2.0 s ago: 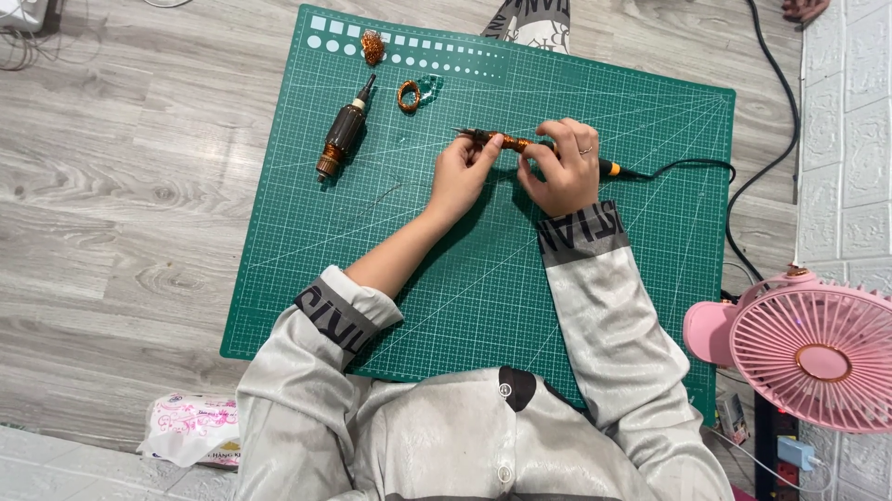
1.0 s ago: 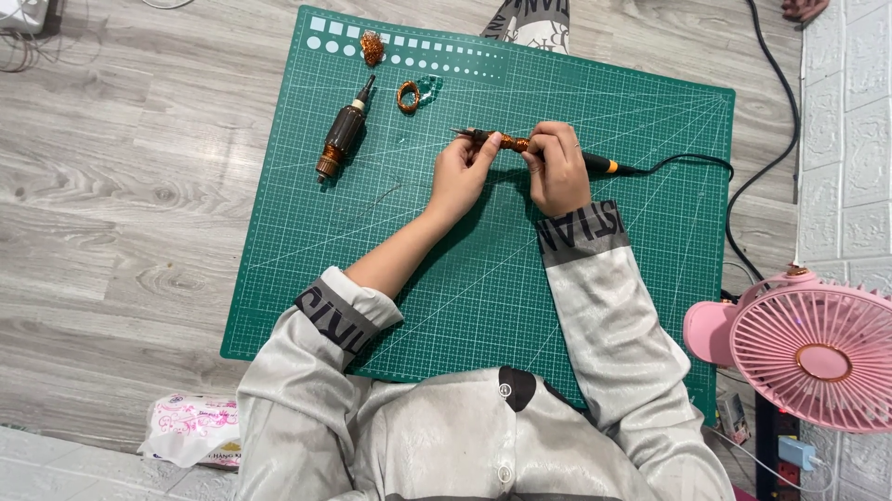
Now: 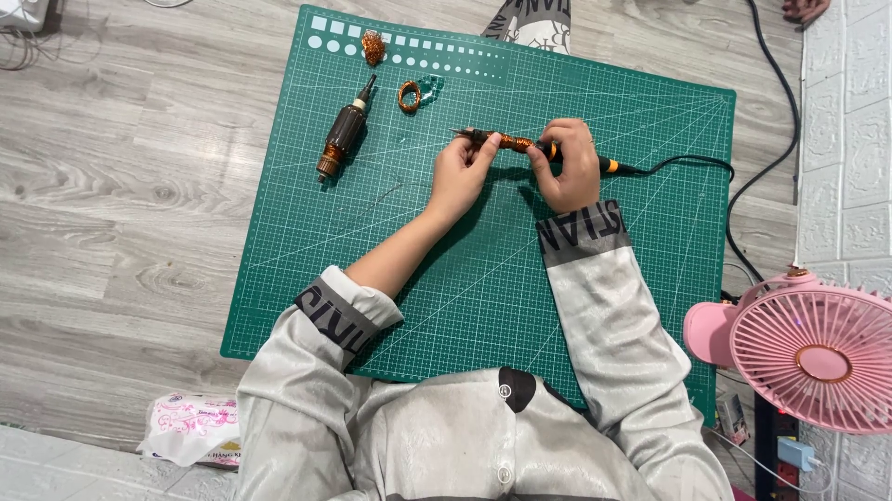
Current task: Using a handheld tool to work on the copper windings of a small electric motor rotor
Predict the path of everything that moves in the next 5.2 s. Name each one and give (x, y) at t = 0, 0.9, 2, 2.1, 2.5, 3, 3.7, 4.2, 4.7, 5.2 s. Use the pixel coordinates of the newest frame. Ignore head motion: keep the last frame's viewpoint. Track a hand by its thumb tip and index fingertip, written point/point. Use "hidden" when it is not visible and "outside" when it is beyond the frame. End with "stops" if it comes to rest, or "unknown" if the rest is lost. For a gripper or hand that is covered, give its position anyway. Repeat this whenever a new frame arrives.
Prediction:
black and orange soldering iron wrapped in copper wire: (548, 150) (548, 150) (558, 169) (557, 183) (546, 226) (567, 221) (569, 209) (561, 220) stops
left hand: (498, 136)/(487, 165) (498, 135)/(490, 165) (501, 166)/(502, 175) (491, 178)/(493, 185) (483, 219)/(483, 212) (513, 203)/(516, 197) (508, 199)/(510, 198) (502, 218)/(503, 215) (499, 225)/(493, 218) (500, 211)/(493, 208)
right hand: (526, 145)/(540, 143) (520, 149)/(531, 151) (537, 174)/(551, 155) (534, 189)/(547, 170) (513, 238)/(535, 213) (543, 220)/(558, 203) (547, 211)/(559, 188) (539, 225)/(544, 204) (524, 229)/(530, 213) (533, 225)/(541, 205)

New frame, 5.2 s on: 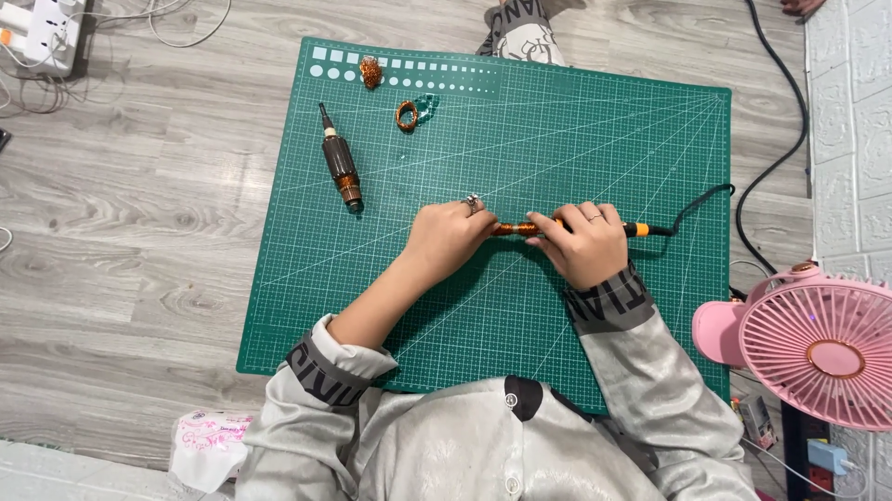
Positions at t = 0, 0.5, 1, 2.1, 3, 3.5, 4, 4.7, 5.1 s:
black and orange soldering iron wrapped in copper wire: (557, 228) (567, 220) (567, 217) (590, 214) (642, 219) (679, 223) (670, 224) (602, 217) (614, 203)
left hand: (495, 222)/(488, 220) (500, 221)/(501, 211) (502, 211)/(504, 211) (494, 213)/(498, 192) (458, 172)/(458, 143) (383, 146)/(418, 127) (414, 167)/(421, 138) (514, 260)/(530, 233) (544, 310)/(521, 307)
right hand: (530, 234)/(536, 214) (544, 221)/(549, 193) (547, 220)/(557, 193) (568, 222)/(586, 199) (621, 230)/(629, 201) (671, 229)/(668, 206) (662, 227)/(663, 205) (582, 225)/(599, 201) (594, 204)/(610, 189)

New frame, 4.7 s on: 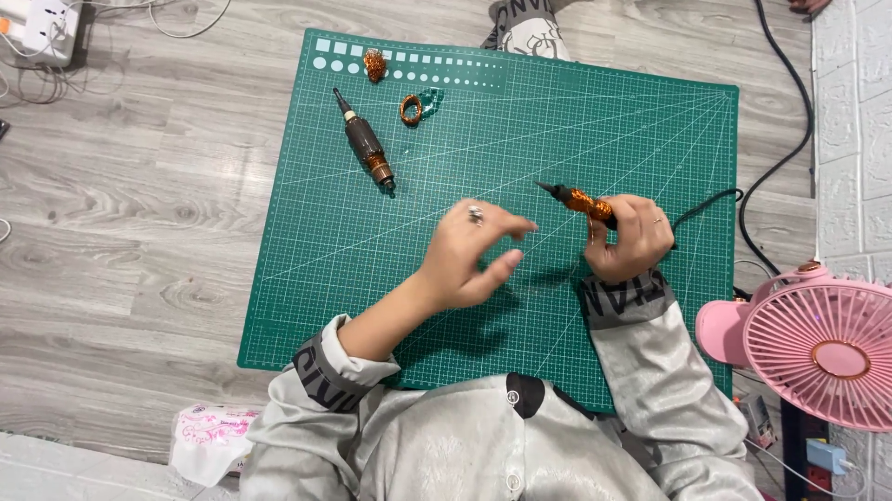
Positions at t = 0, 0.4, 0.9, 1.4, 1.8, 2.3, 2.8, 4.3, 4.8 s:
black and orange soldering iron wrapped in copper wire: (606, 214) (618, 201) (631, 198) (579, 211) (579, 215) (572, 230) (561, 247) (566, 231) (566, 230)
left hand: (518, 258)/(534, 231) (547, 308)/(523, 305) (502, 257)/(486, 268) (508, 206)/(519, 210) (519, 217)/(524, 249) (514, 240)/(514, 238) (487, 250)/(483, 246) (497, 234)/(496, 217) (495, 234)/(494, 221)
right hand: (586, 223)/(603, 198) (598, 202)/(614, 186) (612, 200)/(625, 182) (557, 217)/(574, 186) (560, 223)/(571, 189) (558, 240)/(562, 210) (530, 260)/(538, 241) (537, 234)/(551, 218) (537, 233)/(551, 218)

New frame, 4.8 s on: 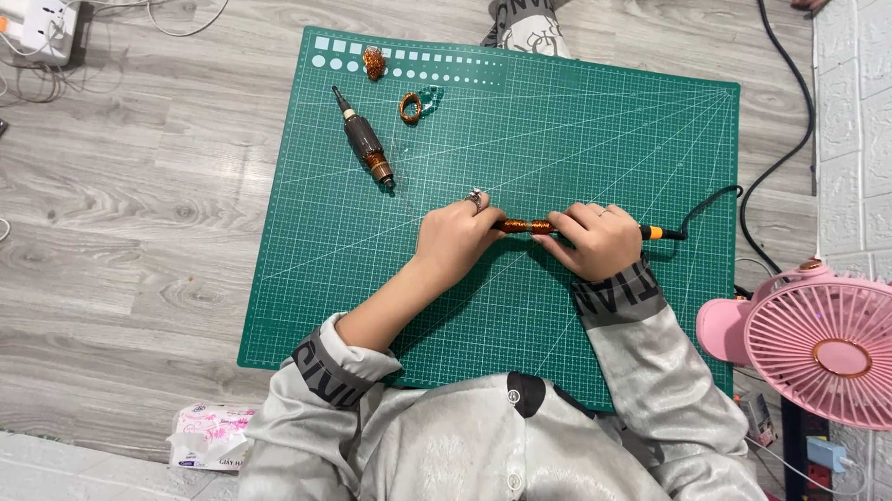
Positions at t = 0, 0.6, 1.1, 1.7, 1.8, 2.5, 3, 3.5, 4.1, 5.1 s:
black and orange soldering iron wrapped in copper wire: (569, 228) (568, 228) (564, 235) (580, 219) (580, 219) (579, 232) (572, 244) (562, 248) (580, 228) (573, 243)
left hand: (497, 232)/(496, 218) (496, 234)/(494, 219) (492, 252)/(516, 222) (515, 222)/(521, 220) (519, 222)/(527, 223) (513, 228)/(536, 210) (515, 233)/(504, 231) (503, 231)/(492, 227) (529, 238)/(533, 230) (510, 241)/(509, 233)
right hand: (540, 231)/(554, 216) (540, 230)/(554, 217) (531, 235)/(542, 224) (554, 225)/(573, 203) (553, 226)/(573, 205) (546, 241)/(560, 208) (543, 259)/(540, 225) (522, 253)/(519, 237) (549, 221)/(546, 192) (532, 251)/(546, 226)

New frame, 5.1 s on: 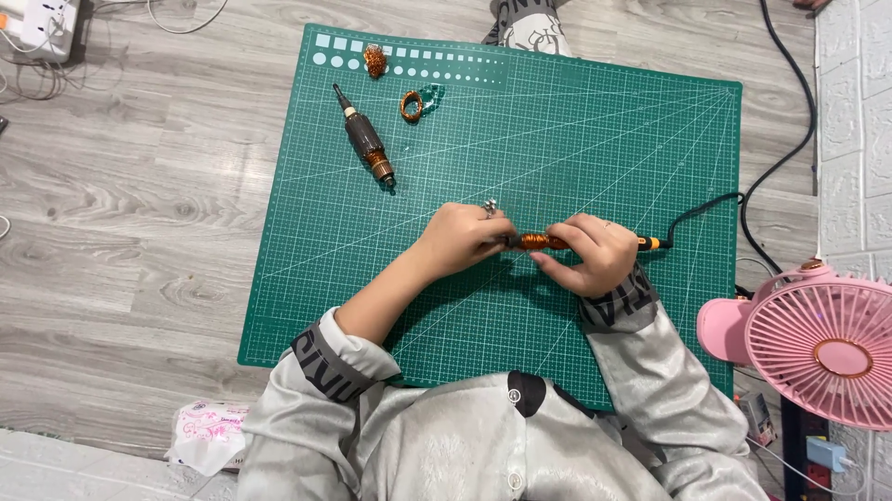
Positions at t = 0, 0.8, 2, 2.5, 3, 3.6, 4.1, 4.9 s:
black and orange soldering iron wrapped in copper wire: (573, 244) (566, 251) (568, 248) (567, 249) (566, 249) (581, 236) (587, 231) (564, 250)
left hand: (510, 241)/(509, 233) (497, 250)/(501, 245) (504, 237)/(499, 235) (503, 232)/(502, 231) (501, 227)/(500, 230) (524, 232)/(528, 226) (528, 237)/(531, 239) (512, 237)/(499, 231)
right hand: (532, 251)/(547, 226) (530, 267)/(543, 244) (531, 265)/(547, 245) (530, 268)/(545, 247) (524, 262)/(537, 245) (540, 228)/(557, 215) (546, 225)/(564, 209) (525, 262)/(531, 244)

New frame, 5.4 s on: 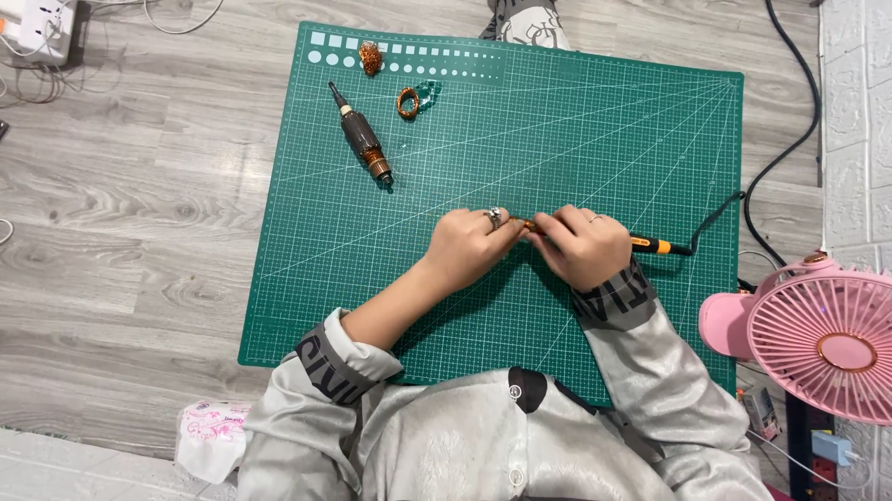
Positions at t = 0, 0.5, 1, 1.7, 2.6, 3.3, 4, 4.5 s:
black and orange soldering iron wrapped in copper wire: (580, 235) (579, 226) (583, 223) (557, 249) (578, 228) (577, 227) (573, 229) (571, 242)
small motor rotor with copper windings: (360, 134) (360, 134) (360, 134) (360, 134) (360, 134) (360, 134) (365, 149) (364, 153)
left hand: (521, 223)/(514, 226) (520, 227)/(522, 222) (525, 229)/(527, 232) (499, 239)/(489, 232) (522, 228)/(532, 206) (527, 235)/(519, 230) (531, 232)/(529, 226) (528, 237)/(519, 228)
right hand: (534, 229)/(541, 215) (545, 219)/(555, 200) (551, 217)/(562, 198) (523, 263)/(525, 245) (545, 219)/(540, 196) (553, 219)/(540, 196) (549, 224)/(535, 202) (530, 248)/(537, 220)

